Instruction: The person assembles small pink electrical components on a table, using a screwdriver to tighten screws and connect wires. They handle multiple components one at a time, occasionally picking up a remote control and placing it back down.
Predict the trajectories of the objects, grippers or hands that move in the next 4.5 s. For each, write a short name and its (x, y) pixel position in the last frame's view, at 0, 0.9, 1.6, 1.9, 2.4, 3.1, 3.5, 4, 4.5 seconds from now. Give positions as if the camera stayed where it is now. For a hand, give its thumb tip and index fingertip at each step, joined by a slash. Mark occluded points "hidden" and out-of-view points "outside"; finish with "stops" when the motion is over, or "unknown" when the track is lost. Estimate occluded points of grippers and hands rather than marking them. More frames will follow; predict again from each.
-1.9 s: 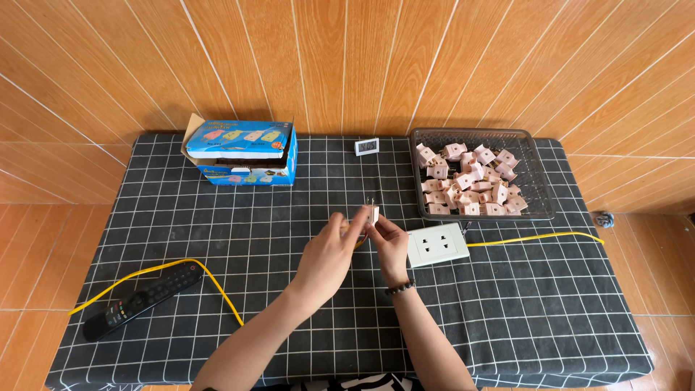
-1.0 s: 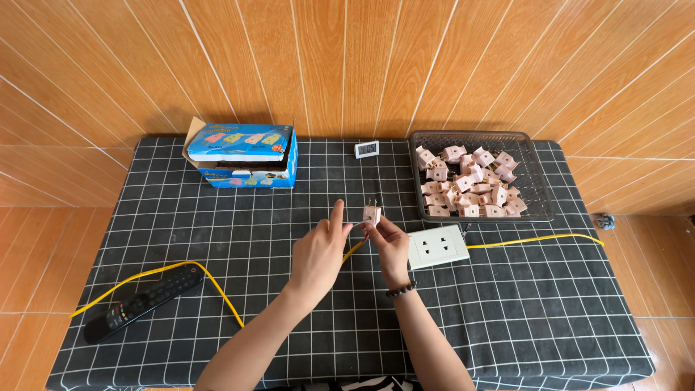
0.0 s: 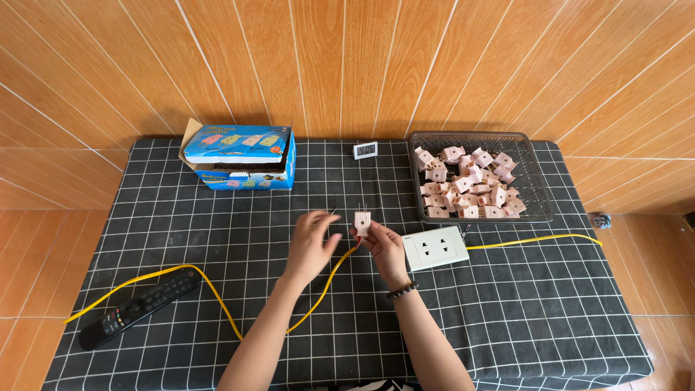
pink plug cover: (362, 223) (338, 216) (337, 222) stops
black remote control: (139, 307) (139, 307) (139, 307) (139, 307) (139, 307) (139, 307) (139, 302) (123, 305) (69, 256)
left hand: (336, 234)/(338, 216) (340, 227)/(340, 212) (363, 241)/(357, 235) (359, 237)/(360, 235) (354, 229)/(356, 231) (344, 232)/(346, 230) (193, 300)/(172, 271) (145, 310)/(123, 314) (56, 252)/(65, 245)

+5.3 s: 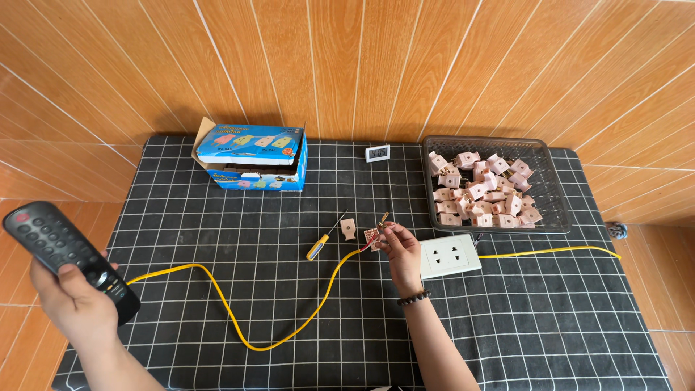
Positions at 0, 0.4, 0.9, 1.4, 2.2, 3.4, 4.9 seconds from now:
black remote control: (72, 262) (60, 272) (117, 281) (142, 288) (143, 296) stops
yellow cable with stripped wire ends: (236, 324) (235, 325) (233, 323) (232, 322) (227, 324) (223, 325) (222, 327)
left hand: (65, 266)/(49, 240) (45, 281)/(18, 256) (107, 264)/(109, 265) (133, 276)/(127, 271) (370, 246)/(373, 241) (360, 240)/(360, 241) (356, 241)/(358, 237)
right hand: (387, 232)/(387, 228) (387, 232)/(387, 228) (386, 231)/(386, 226) (388, 229)/(387, 225) (387, 231)/(384, 230) (367, 239)/(367, 236) (376, 235)/(367, 231)

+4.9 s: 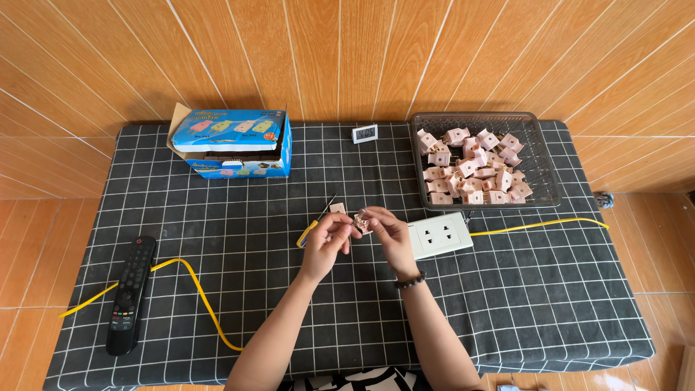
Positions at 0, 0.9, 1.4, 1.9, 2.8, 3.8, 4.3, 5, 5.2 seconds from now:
left hand: (350, 225)/(352, 221) (365, 240)/(352, 213) (348, 227)/(342, 215) (350, 229)/(349, 225) (355, 231)/(349, 230) (347, 225)/(338, 216) stops
right hand: (370, 218)/(360, 215) (376, 215)/(370, 216) (360, 225)/(356, 231) (357, 226)/(357, 228) (361, 221)/(359, 223) (359, 224)/(354, 223) (366, 220)/(360, 222) (365, 220)/(359, 217) (364, 219)/(359, 216)

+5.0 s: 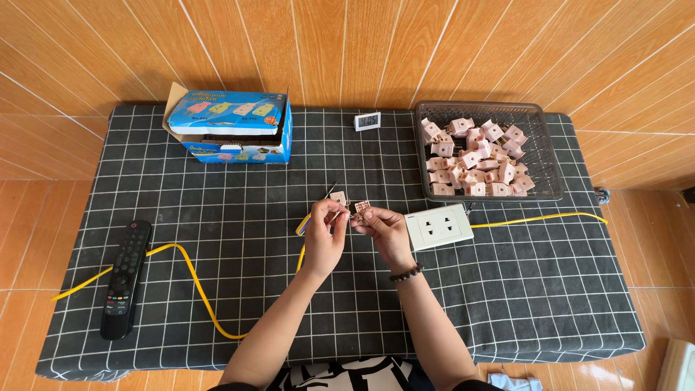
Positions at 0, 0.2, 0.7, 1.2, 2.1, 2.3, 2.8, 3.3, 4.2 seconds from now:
left hand: (345, 214)/(337, 207) (345, 213)/(337, 207) (347, 214)/(338, 198) (368, 230)/(362, 225) (379, 251)/(376, 249) (355, 220)/(359, 209) (347, 213)/(351, 211) (338, 209)/(342, 208) (351, 218)/(357, 216)
right hand: (366, 211)/(360, 208) (365, 210)/(360, 207) (373, 209)/(365, 208) (363, 213)/(361, 219) (386, 202)/(378, 198) (369, 213)/(362, 208) (372, 208)/(370, 200) (357, 213)/(363, 199) (361, 237)/(362, 211)

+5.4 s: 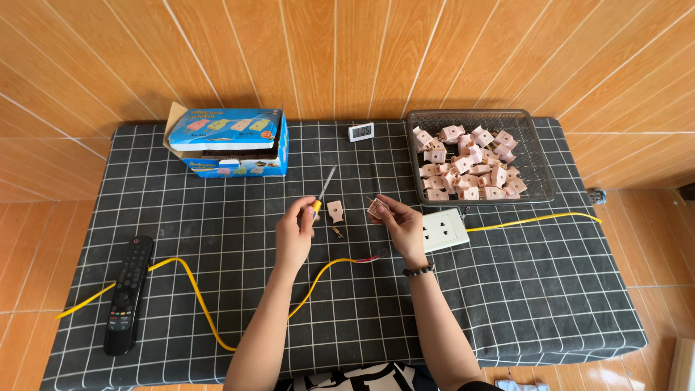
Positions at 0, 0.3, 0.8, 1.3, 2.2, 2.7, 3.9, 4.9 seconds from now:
yellow-handled screwdriver: (318, 202) (340, 214) (348, 221) (345, 223) (345, 219) (348, 219) (346, 219) (298, 208)
left hand: (310, 208)/(314, 199) (342, 225)/(338, 209) (348, 226)/(348, 217) (341, 222)/(344, 220) (344, 223)/(351, 200) (350, 222)/(343, 193) (348, 221)/(350, 194) (333, 233)/(333, 232)

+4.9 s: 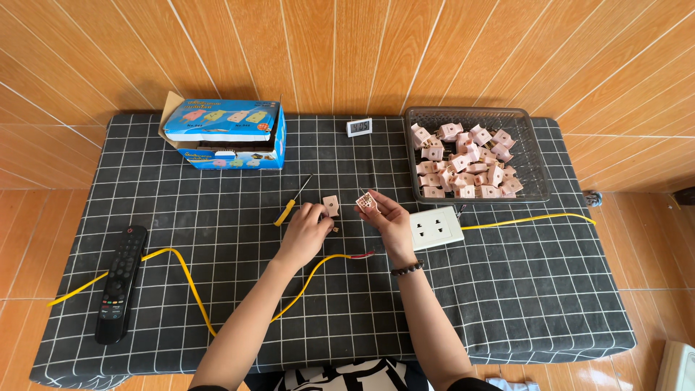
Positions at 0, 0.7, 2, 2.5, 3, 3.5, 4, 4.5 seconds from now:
pink plug body: (366, 202) (355, 213) (356, 214) (357, 214) (364, 208) (367, 203) stops
yellow-handled screwdriver: (292, 202) (292, 202) (292, 202) (292, 202) (292, 200) (316, 209) (334, 226) (339, 220)
brass plug pin: (332, 228) (347, 216) (348, 214) (349, 213) (358, 200) stops
left hand: (328, 228)/(328, 226) (337, 214)/(344, 215) (341, 215)/(348, 217) (337, 215)/(345, 219) (293, 216)/(285, 195) (314, 220)/(310, 209) (336, 233)/(331, 229) (334, 226)/(336, 223)
right hand: (366, 207)/(368, 191) (352, 221)/(353, 202) (354, 220)/(353, 203) (351, 221)/(352, 204) (359, 211)/(363, 197) (365, 209)/(371, 192) stops

